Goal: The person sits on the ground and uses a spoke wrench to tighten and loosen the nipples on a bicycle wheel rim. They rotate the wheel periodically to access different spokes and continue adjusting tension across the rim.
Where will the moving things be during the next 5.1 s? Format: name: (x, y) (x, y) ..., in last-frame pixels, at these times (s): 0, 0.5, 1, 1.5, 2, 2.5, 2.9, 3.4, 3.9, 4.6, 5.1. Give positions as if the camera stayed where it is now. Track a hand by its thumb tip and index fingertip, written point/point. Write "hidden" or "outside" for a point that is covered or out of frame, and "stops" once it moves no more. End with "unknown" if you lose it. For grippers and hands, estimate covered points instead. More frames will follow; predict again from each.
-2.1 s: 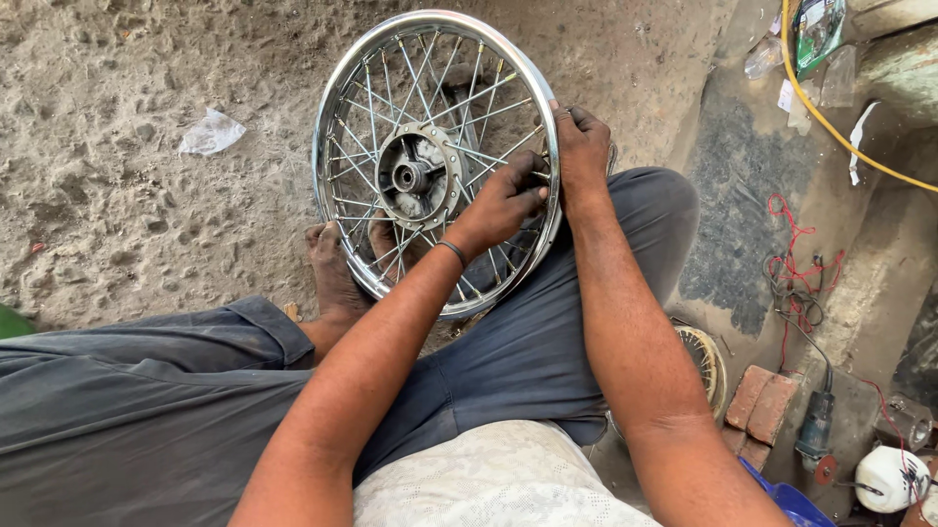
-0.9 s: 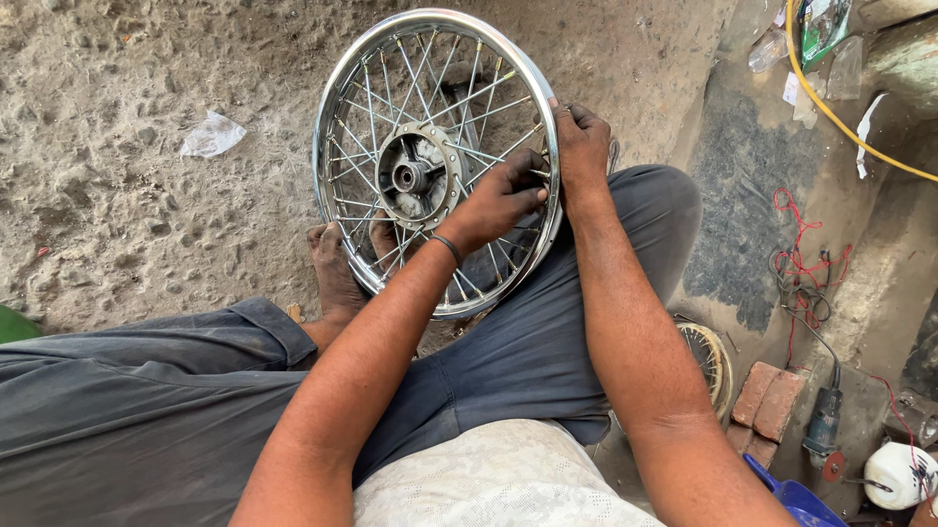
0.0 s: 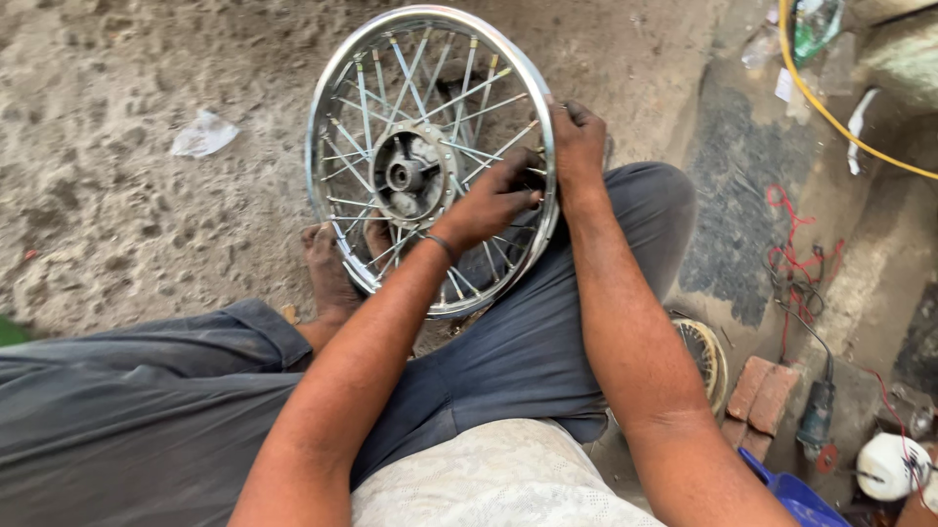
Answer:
left hand: (539, 196)/(551, 165) (541, 195)/(550, 174) (540, 198)/(553, 173) (542, 191)/(554, 173) (542, 195)/(552, 171) (546, 188)/(554, 172) (509, 245)/(521, 210) (518, 232)/(523, 220) (527, 232)/(526, 226) stops

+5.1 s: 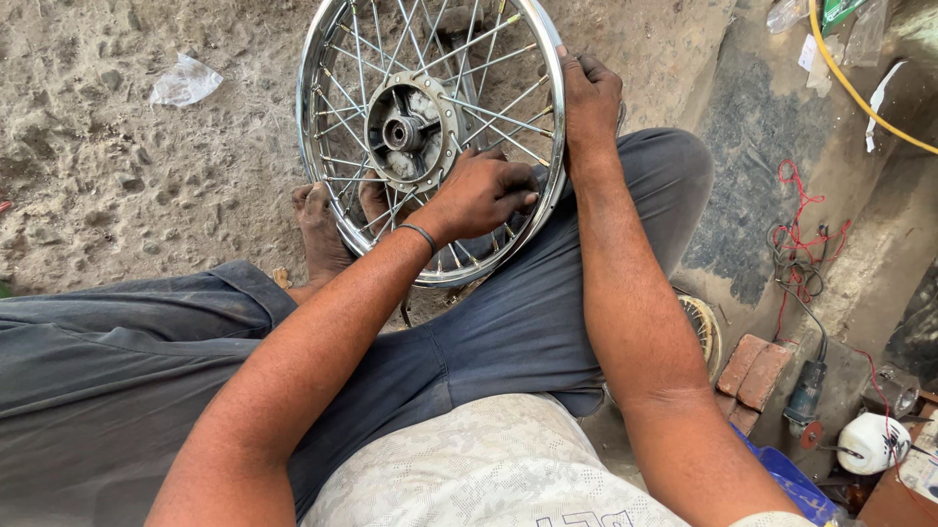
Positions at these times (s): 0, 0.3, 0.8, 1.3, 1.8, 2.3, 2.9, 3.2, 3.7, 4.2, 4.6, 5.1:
chrome spoked wheel: (429, 127) (429, 127) (428, 128) (429, 127) (429, 131) (429, 129) (428, 124) (399, 124) (225, 142) (193, 158) (200, 135) (205, 132)
small steel spoke wrench: (621, 113) (621, 113) (621, 114) (622, 113) (622, 113) (596, 104) (558, 89) (535, 81) (435, 107) (166, 198) (138, 118) (120, 110)
left hand: (532, 191)/(531, 189) (537, 162)/(547, 158) (552, 155)/(552, 171) (545, 163)/(555, 162) (534, 171)/(546, 155) (533, 199)/(530, 190) (548, 207)/(531, 191) (474, 181)/(450, 180) (76, 157)/(187, 181) (8, 184)/(101, 191) (36, 172)/(112, 196) (46, 164)/(103, 191)
right hand: (561, 53)/(545, 74) (561, 53)/(547, 77) (559, 54)/(545, 79) (560, 53)/(546, 80) (561, 55)/(545, 79) (565, 54)/(545, 77) (560, 40)/(550, 67) (550, 28)/(515, 50) (435, 118)/(434, 101) (196, 191)/(193, 190) (110, 127)/(125, 118) (112, 133)/(109, 103)

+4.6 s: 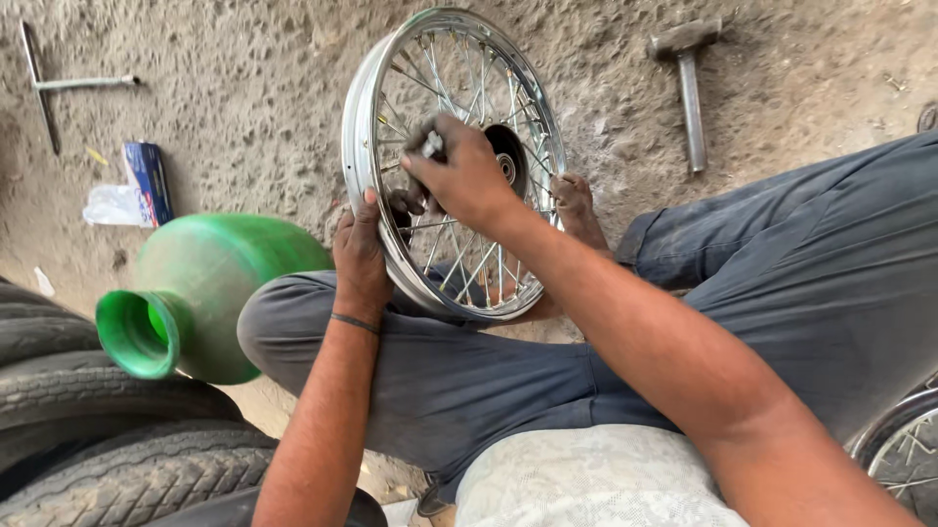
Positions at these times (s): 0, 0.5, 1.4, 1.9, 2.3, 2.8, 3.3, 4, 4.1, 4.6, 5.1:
small steel spoke wrench: (422, 155) (413, 150) (433, 175) (412, 155) (420, 159) (432, 143) (446, 160) (423, 160) (411, 153) (418, 178) (425, 221)
left hand: (367, 191)/(399, 207) (371, 186)/(395, 203) (374, 196)/(408, 204) (373, 196)/(398, 201) (376, 198)/(403, 200) (384, 190)/(421, 200) (385, 193)/(413, 193) (375, 191)/(403, 204) stops
right hand: (406, 162)/(415, 155) (406, 165)/(408, 145) (414, 162)/(430, 163) (402, 149)/(422, 145) (402, 157)/(420, 136) (419, 130)/(426, 128) (437, 162)/(443, 159) (410, 148)/(429, 134) (399, 143)/(421, 133) (414, 168)/(428, 165) (427, 224)/(437, 217)

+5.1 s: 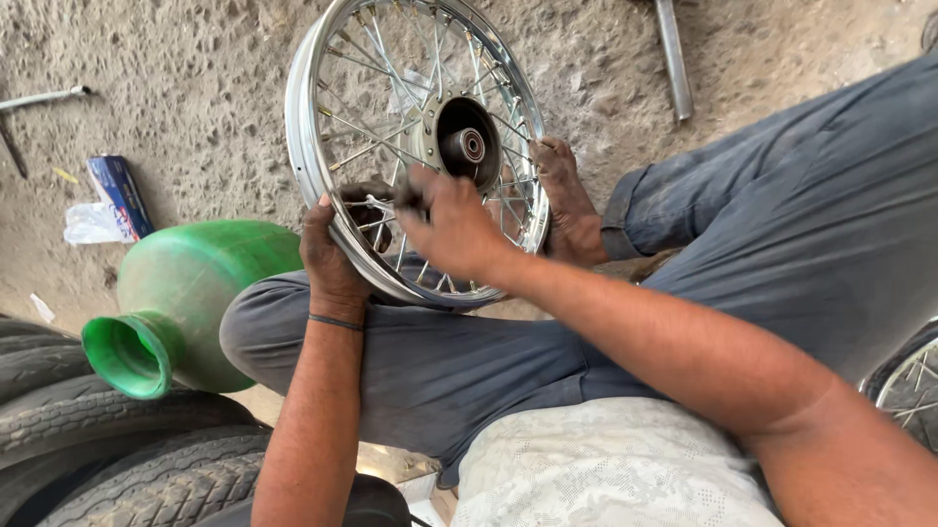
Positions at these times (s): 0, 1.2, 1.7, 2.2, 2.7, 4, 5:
small steel spoke wrench: (393, 206) (373, 229) (365, 220) (368, 222) (416, 216) (412, 187) (417, 214)
left hand: (324, 197)/(368, 188) (324, 192)/(348, 182) (326, 190)/(351, 186) (326, 190)/(354, 184) (334, 211)/(370, 194) (365, 215)/(395, 190) (358, 217)/(399, 189)
right hand: (395, 209)/(405, 201) (377, 230)/(381, 221) (387, 225)/(367, 197) (382, 218)/(381, 203) (424, 228)/(429, 208) (411, 161)/(432, 153) (428, 226)/(439, 217)

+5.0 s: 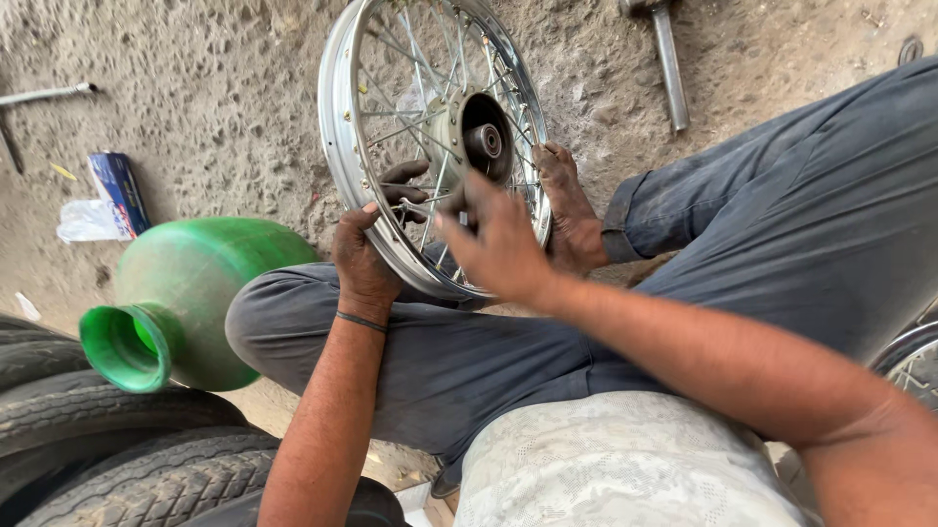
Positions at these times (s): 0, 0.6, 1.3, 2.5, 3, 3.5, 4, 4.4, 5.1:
chrome spoked wheel: (437, 145) (437, 145) (437, 143) (445, 157) (414, 174) (416, 172) (417, 172) (423, 173) (505, 140)
small steel spoke wrench: (428, 211) (423, 183) (413, 174) (489, 179) (468, 193) (450, 173) (387, 151) (369, 109) (632, 77)
left hand: (370, 212)/(411, 187) (373, 205)/(400, 191) (365, 192)/(390, 199) (380, 200)/(390, 196) (303, 196)/(331, 191) (312, 190)/(332, 180) (328, 184)/(359, 154) (337, 186)/(360, 174) (494, 114)/(502, 116)
right hand: (438, 223)/(449, 215) (425, 162)/(433, 166) (401, 168)/(408, 168) (507, 193)/(492, 187) (494, 205)/(479, 196) (467, 186)/(460, 173) (384, 135)/(382, 140) (367, 101)/(366, 105) (562, 112)/(543, 126)

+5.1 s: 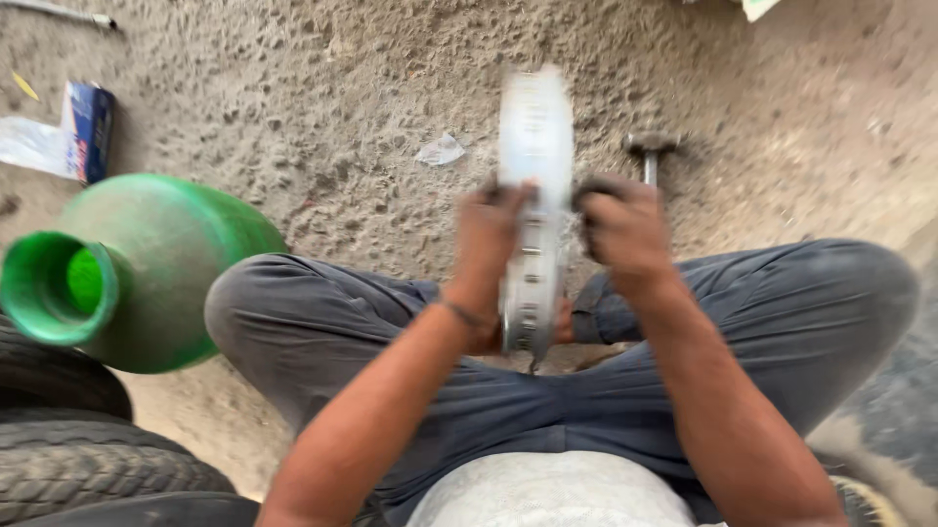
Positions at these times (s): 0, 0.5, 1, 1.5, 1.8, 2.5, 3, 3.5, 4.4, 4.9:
chrome spoked wheel: (533, 212) (625, 237) (626, 235) (626, 234) (627, 235) (628, 235) (590, 228) (432, 207) stops
small steel spoke wrench: (642, 199) (795, 235) (776, 219) (778, 230) (777, 230) (780, 221) (738, 205) (410, 194) (392, 209) (389, 209)
left hand: (534, 189)/(536, 193) (733, 237)/(729, 256) (726, 240)/(733, 248) (734, 240)/(736, 249) (733, 238)/(733, 249) (730, 222)/(738, 247) (617, 229)/(625, 233) (334, 185)/(366, 184) (348, 183)/(370, 184) (351, 184)/(367, 183)
right hand: (590, 206)/(571, 211) (818, 247)/(802, 234) (796, 234)/(778, 224) (797, 234)/(780, 222) (795, 232)/(778, 221) (799, 232)/(787, 219) (731, 221)/(733, 208) (420, 196)/(417, 193) (398, 221)/(412, 200) (400, 217)/(409, 220)

